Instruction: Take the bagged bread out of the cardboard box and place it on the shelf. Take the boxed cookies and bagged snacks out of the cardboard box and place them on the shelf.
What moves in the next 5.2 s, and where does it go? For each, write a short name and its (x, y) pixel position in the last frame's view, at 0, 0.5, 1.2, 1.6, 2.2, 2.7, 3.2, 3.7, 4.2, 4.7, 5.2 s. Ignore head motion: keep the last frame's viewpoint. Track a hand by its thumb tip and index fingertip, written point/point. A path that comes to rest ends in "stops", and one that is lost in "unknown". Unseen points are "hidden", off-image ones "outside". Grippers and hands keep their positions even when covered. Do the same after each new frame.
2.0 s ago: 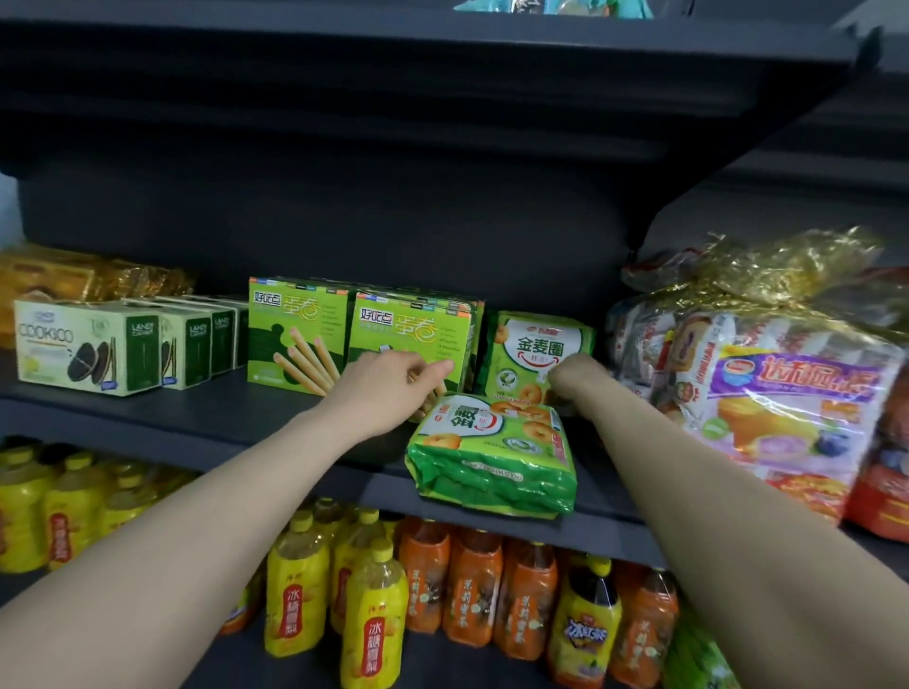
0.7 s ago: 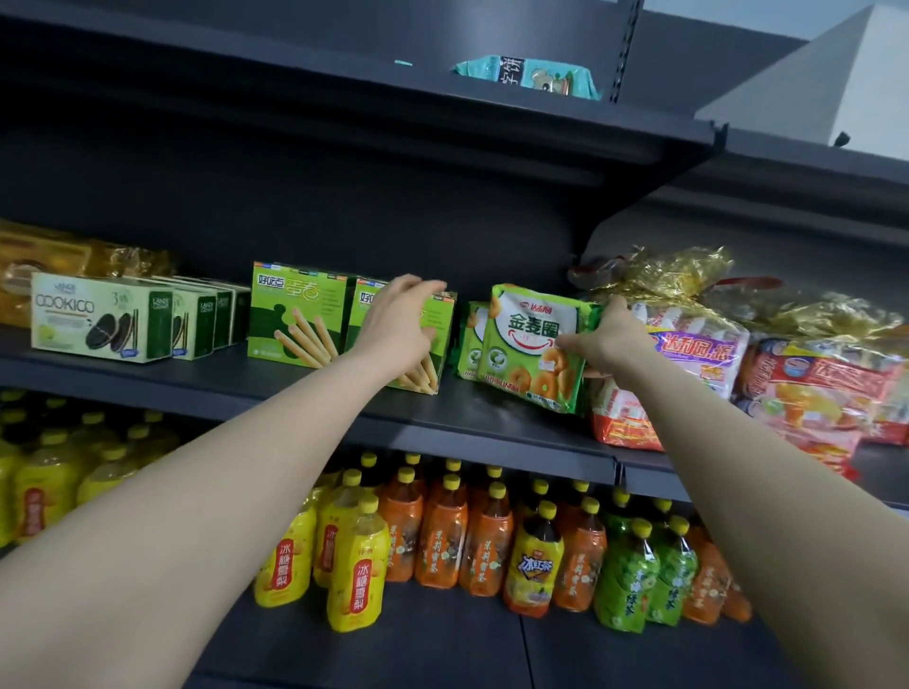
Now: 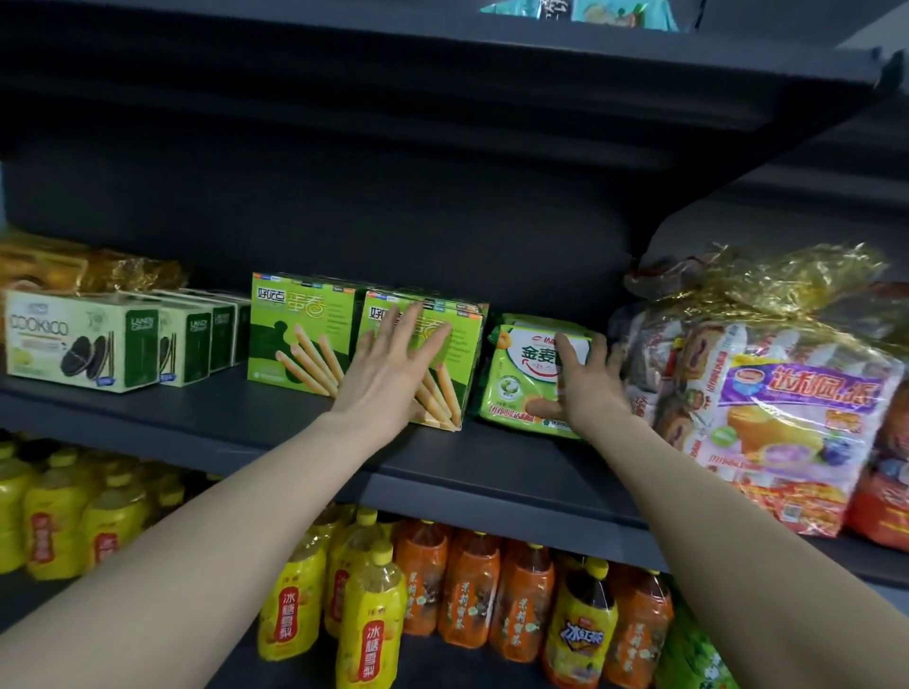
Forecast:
green ring-cookie bag: (537, 375) (535, 376) (550, 393) stops
left hand: (418, 407)/(443, 316) (419, 410)/(438, 331) (531, 667)/(530, 564) outside outside outside outside outside unknown
right hand: (525, 403)/(562, 332) (529, 395)/(549, 337) outside/(735, 655) outside outside outside outside outside outside unknown

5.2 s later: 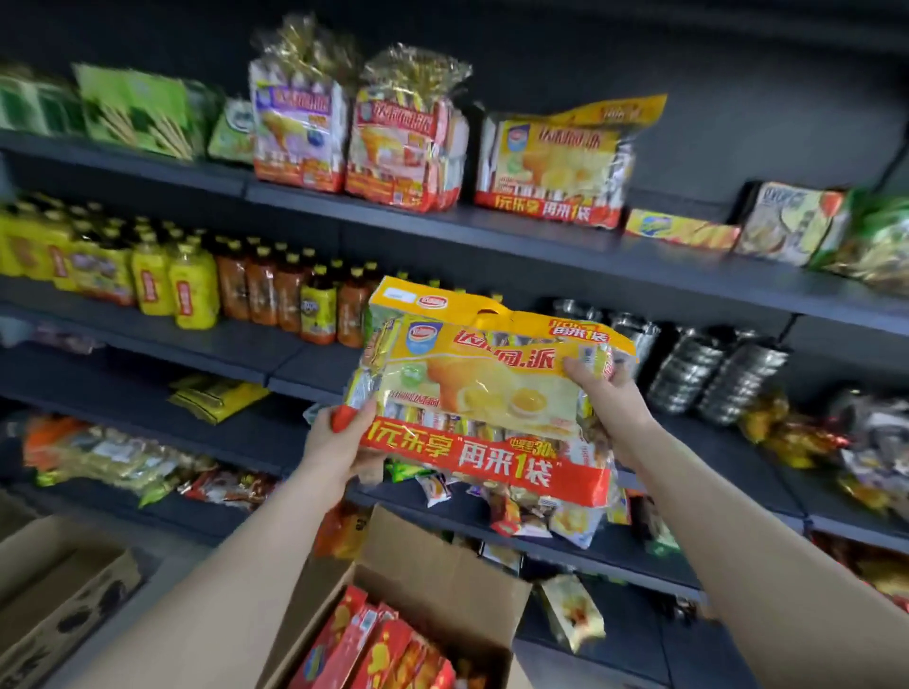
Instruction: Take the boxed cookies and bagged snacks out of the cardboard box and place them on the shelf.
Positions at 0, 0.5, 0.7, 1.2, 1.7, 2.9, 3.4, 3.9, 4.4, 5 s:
large yellow bag of egg-yolk pies: (486, 393) (559, 221) (591, 185) (577, 172) (572, 173) hidden hidden hidden hidden hidden
red and yellow Zecheese cookie box: (348, 646) (348, 646) (348, 646) (348, 646) (348, 646) (348, 646) (348, 646) (346, 647) (344, 647) (344, 675)
red and yellow Zecheese cookie box: (381, 656) (381, 656) (381, 656) (381, 656) (381, 656) (381, 656) (381, 656) (381, 674) outside (396, 644)
left hand: (375, 402)/(360, 411) (460, 231)/(439, 231) (507, 203)/(485, 189) (513, 199)/(477, 180) (542, 200)/(518, 161) (414, 450)/(411, 427) outside/(350, 670) unknown
right hand: (563, 353)/(587, 368) (640, 191)/(675, 176) (665, 155)/(689, 153) (621, 157)/(645, 139) (580, 175)/(584, 151) (503, 431)/(508, 409) (450, 642)/(451, 611) unknown

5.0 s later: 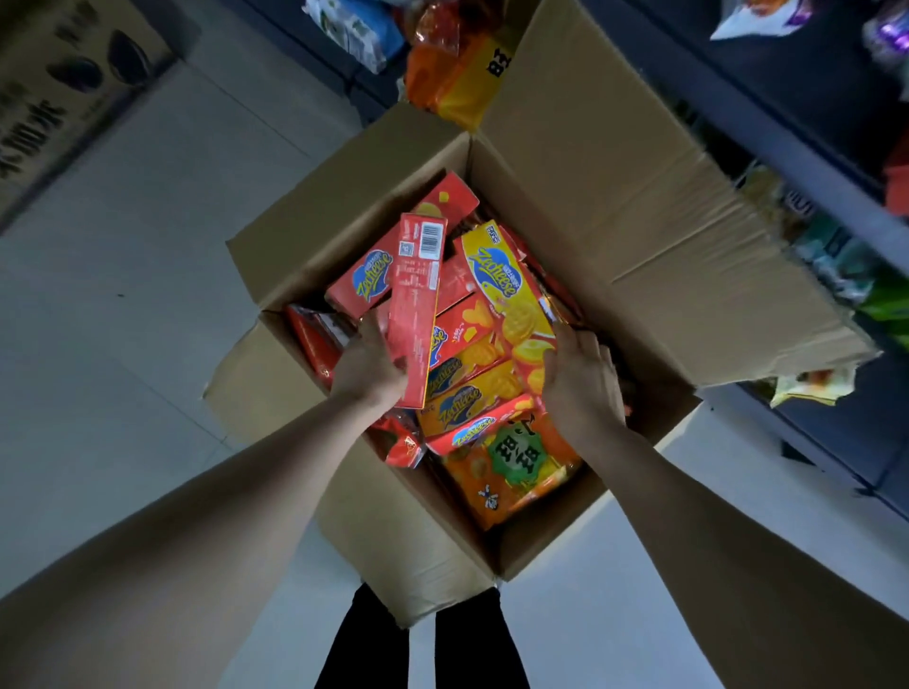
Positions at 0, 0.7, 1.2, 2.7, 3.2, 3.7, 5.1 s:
red and yellow Zecheese cookie box: (415, 310) (434, 352) hidden hidden hidden hidden hidden
red and yellow Zecheese cookie box: (508, 305) (590, 344) hidden hidden hidden hidden hidden
left hand: (410, 351)/(381, 316) (459, 382)/(412, 341) unknown
right hand: (546, 349)/(557, 322) (568, 378)/(647, 349) unknown

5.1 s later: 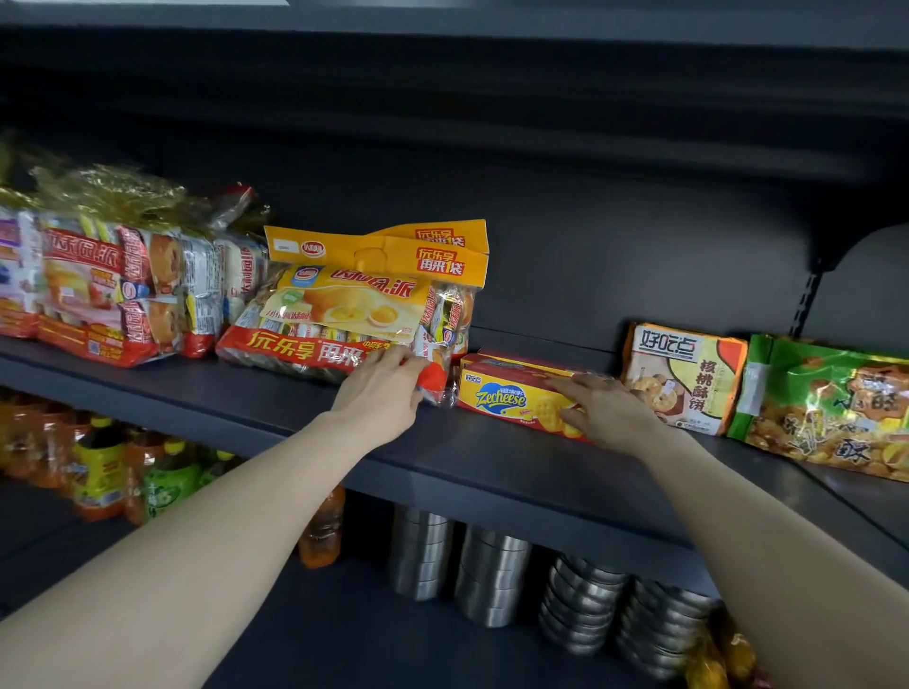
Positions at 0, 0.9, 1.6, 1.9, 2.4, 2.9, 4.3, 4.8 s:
red and yellow Zecheese cookie box: (528, 399) (506, 420) stops
left hand: (421, 385)/(426, 352) (258, 441)/(273, 407) outside outside outside outside outside outside
right hand: (559, 409)/(546, 377) (400, 438)/(424, 415) outside outside outside outside outside outside

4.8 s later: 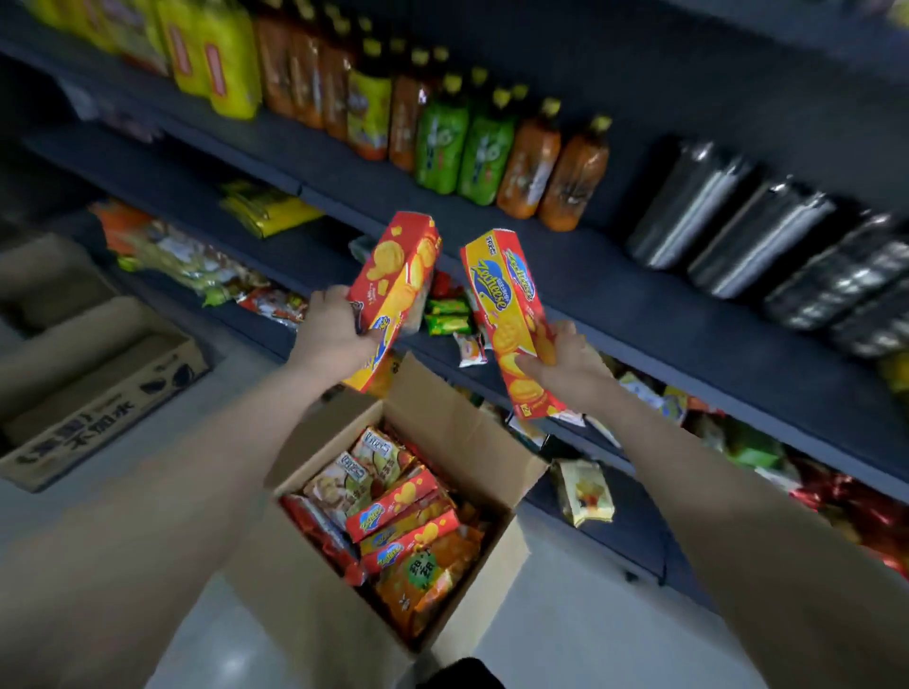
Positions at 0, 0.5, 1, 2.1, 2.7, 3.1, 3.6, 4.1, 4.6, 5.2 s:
red and yellow Zecheese cookie box: (389, 298) (608, 30) outside outside outside outside outside outside outside outside
red and yellow Zecheese cookie box: (513, 324) outside outside hidden hidden hidden hidden hidden hidden hidden
left hand: (381, 330)/(352, 301) (604, 62)/(563, 14) outside outside outside outside outside outside (759, 32)/outside (404, 419)/(408, 391)
right hand: (516, 356)/(547, 331) (897, 151)/outside outside outside outside outside outside outside outside (508, 417)/(510, 407)

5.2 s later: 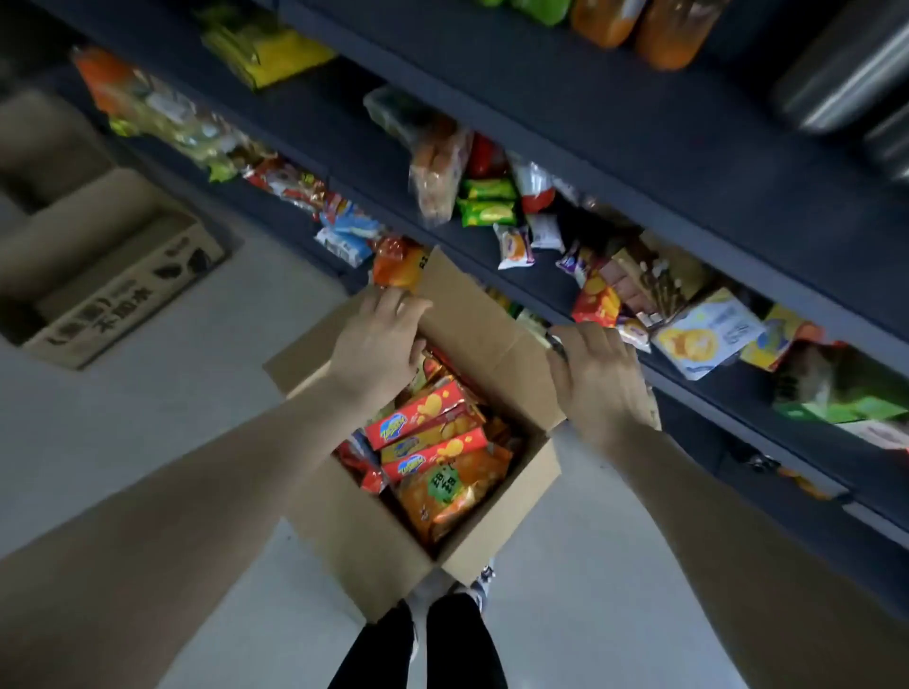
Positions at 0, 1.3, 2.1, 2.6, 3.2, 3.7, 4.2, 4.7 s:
red and yellow Zecheese cookie box: (415, 412) (413, 400) (400, 373) outside hidden hidden hidden hidden
red and yellow Zecheese cookie box: (433, 446) (432, 443) (488, 384) (824, 79) hidden hidden hidden hidden
left hand: (417, 342)/(423, 304) (397, 418)/(378, 406) (403, 390)/(369, 393) (472, 19)/outside unknown
right hand: (560, 350)/(564, 334) (452, 450)/(463, 426) (510, 408)/(542, 387) (827, 181)/outside unknown

